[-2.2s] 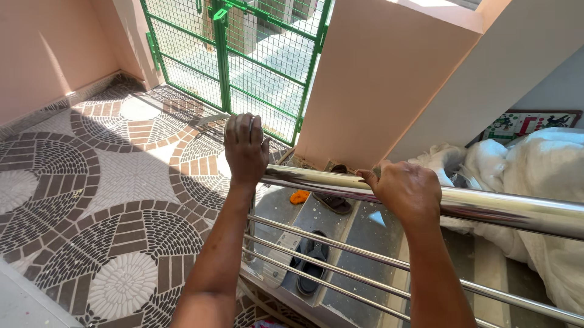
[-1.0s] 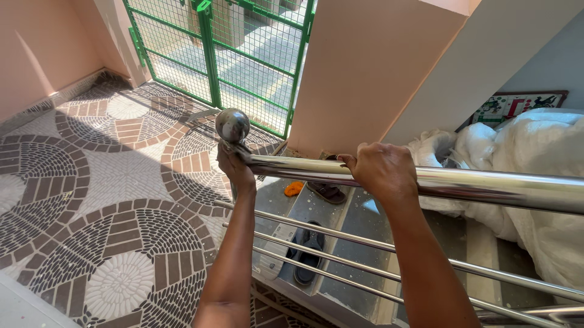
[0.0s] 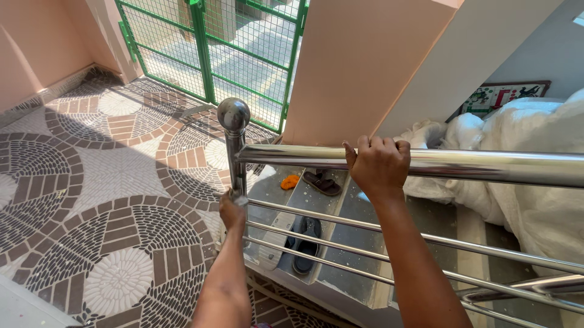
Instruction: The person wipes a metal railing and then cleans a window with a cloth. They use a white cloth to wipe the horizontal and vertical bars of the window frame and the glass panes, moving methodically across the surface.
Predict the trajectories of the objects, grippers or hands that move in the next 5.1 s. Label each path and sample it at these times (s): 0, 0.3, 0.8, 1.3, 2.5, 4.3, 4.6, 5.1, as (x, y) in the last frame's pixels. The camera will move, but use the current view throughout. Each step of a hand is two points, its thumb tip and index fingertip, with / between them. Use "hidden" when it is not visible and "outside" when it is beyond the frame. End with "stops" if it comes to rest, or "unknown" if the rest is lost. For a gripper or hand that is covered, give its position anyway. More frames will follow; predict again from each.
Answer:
small off-white cloth: (239, 200) (232, 182) (244, 199) (284, 197) (447, 266) outside outside outside
left hand: (237, 194)/(226, 187) (218, 176)/(220, 164) (217, 179)/(233, 179) (263, 180)/(265, 176) (518, 280)/(515, 259) outside outside outside
right hand: (346, 142)/(367, 152) (350, 139)/(369, 149) (354, 141)/(370, 146) (348, 143)/(366, 145) outside outside outside outside

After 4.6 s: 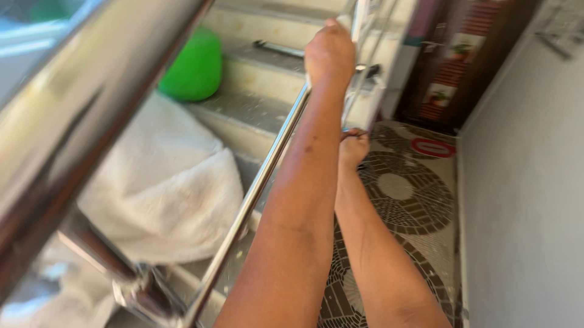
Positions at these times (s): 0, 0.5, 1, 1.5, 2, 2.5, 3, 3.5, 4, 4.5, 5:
small off-white cloth: (344, 23) (226, 194) (258, 192) (333, 58) (287, 137) outside outside outside outside outside outside
left hand: (343, 38)/(329, 33) (230, 198)/(217, 201) (263, 187)/(249, 186) (358, 17)/(355, 19) (318, 94)/(306, 99) (223, 299)/(219, 270) (219, 326)/(211, 313) outside outside (226, 282)/(209, 286) (221, 284)/(206, 283)
right hand: (346, 130)/(353, 123) (329, 57)/(332, 49) (324, 62)/(334, 34) (423, 69)/(399, 60) (398, 112)/(382, 122) (271, 186)/(268, 186) (221, 206)/(245, 183) (260, 205)/(280, 189) (243, 241)/(274, 218) (213, 276)/(215, 249) (354, 151)/(352, 150)

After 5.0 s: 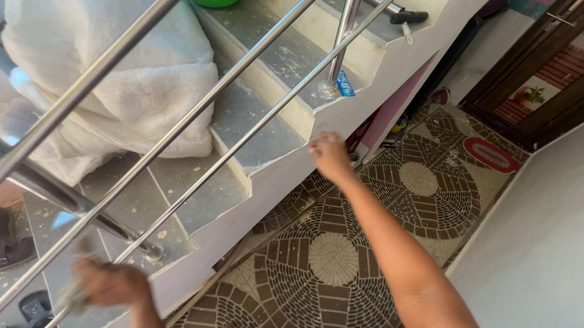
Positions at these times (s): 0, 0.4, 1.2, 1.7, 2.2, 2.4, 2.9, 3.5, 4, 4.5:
small off-white cloth: (77, 293) (210, 169) (318, 39) (300, 86) (166, 224) (210, 181) (346, 46) outside hidden hidden
left hand: (100, 249)/(87, 242) (229, 147)/(228, 137) (304, 40)/(308, 25) (306, 84)/(293, 84) (156, 221)/(155, 219) (190, 182)/(190, 182) (340, 39)/(340, 34) outside unknown
right hand: (311, 150)/(311, 147) (340, 117)/(340, 108) (353, 87)/(351, 75) (316, 45)/(310, 40) (291, 79)/(298, 80) (290, 91)/(297, 90) (390, 39)/(372, 40) (540, 18)/(548, 9) outside outside

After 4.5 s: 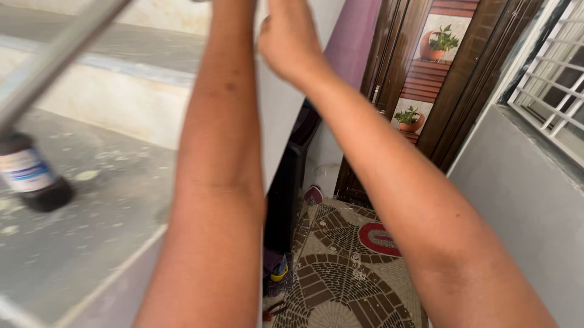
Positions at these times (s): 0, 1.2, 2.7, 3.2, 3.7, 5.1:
right hand: (278, 26)/(271, 10) (373, 269)/(371, 233) unknown

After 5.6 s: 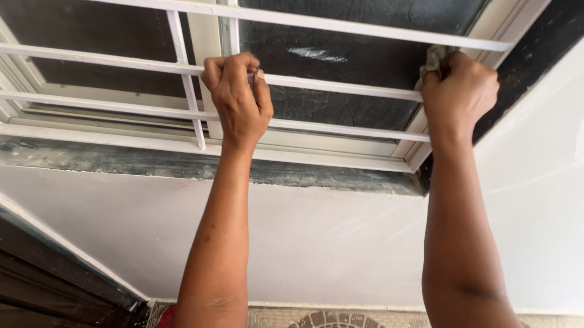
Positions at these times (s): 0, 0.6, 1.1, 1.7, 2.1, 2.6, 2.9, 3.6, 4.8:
small off-white cloth: (433, 63) (344, 84) (346, 113) (348, 145) (236, 133) (185, 97) (154, 78) (266, 120) hidden
left hand: (259, 72)/(260, 65) (270, 74)/(272, 78) (288, 79)/(276, 78) (278, 81)/(264, 78) (236, 149)/(242, 138) (250, 117)/(203, 97) (253, 101)/(200, 71) (281, 133)/(278, 122) (427, 105)/(434, 96)
right hand: (430, 60)/(437, 65) (344, 107)/(348, 97) (282, 107)/(282, 115) (336, 116)/(353, 155) (222, 105)/(231, 117) (300, 114)/(307, 114) (308, 129)/(312, 115) (318, 87)/(312, 94) (493, 55)/(488, 26)

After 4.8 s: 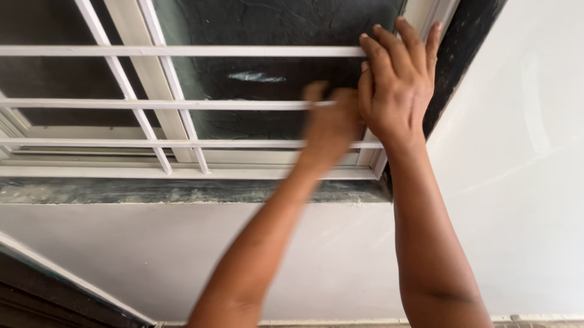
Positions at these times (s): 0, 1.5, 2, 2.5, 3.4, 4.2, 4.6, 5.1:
small off-white cloth: hidden (196, 52) hidden hidden (185, 268) (185, 268) (145, 227) (166, 240)
left hand: (355, 110)/(360, 102) (181, 44)/(191, 33) unknown
right hand: (380, 64)/(371, 42) (365, 74)/(367, 35) (376, 69)/(368, 26) (394, 68)/(377, 33) (279, 165)/(283, 152) (187, 250)/(186, 243) (193, 247)/(186, 241) (172, 246)/(174, 231)

